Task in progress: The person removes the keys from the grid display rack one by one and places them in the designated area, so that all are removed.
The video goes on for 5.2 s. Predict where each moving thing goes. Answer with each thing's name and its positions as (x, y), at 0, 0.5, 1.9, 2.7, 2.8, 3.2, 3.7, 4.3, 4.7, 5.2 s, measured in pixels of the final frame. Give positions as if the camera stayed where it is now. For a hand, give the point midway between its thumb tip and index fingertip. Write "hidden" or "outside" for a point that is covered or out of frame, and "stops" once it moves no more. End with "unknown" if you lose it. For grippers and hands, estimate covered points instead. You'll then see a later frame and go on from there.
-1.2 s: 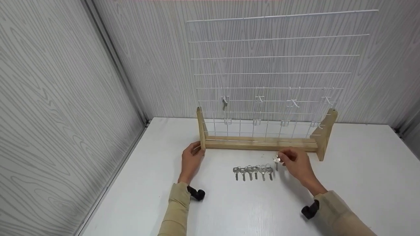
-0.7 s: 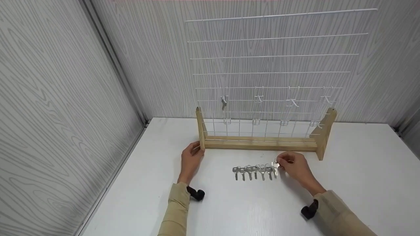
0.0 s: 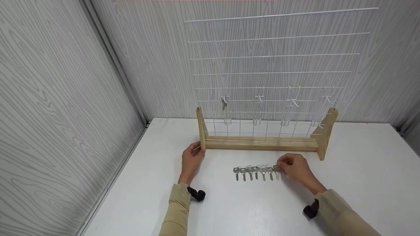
right hand: (274, 160) (275, 161) (262, 135) (233, 105) (231, 102) (227, 96) (223, 94) (223, 96) stops

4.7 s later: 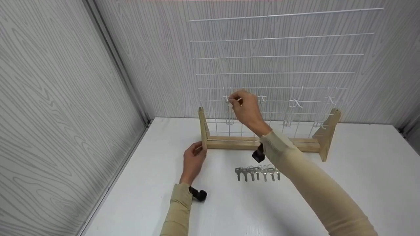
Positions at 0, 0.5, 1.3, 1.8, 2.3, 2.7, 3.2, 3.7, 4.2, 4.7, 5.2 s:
silver key with ring: (229, 105) (229, 107) (234, 116) (248, 122) (261, 131) (271, 135) (277, 141) (279, 149) (282, 159) (284, 166) (285, 171)
right hand: (227, 97) (226, 98) (232, 105) (249, 114) (262, 121) (272, 126) (277, 132) (279, 140) (282, 149) (283, 156) (285, 161)

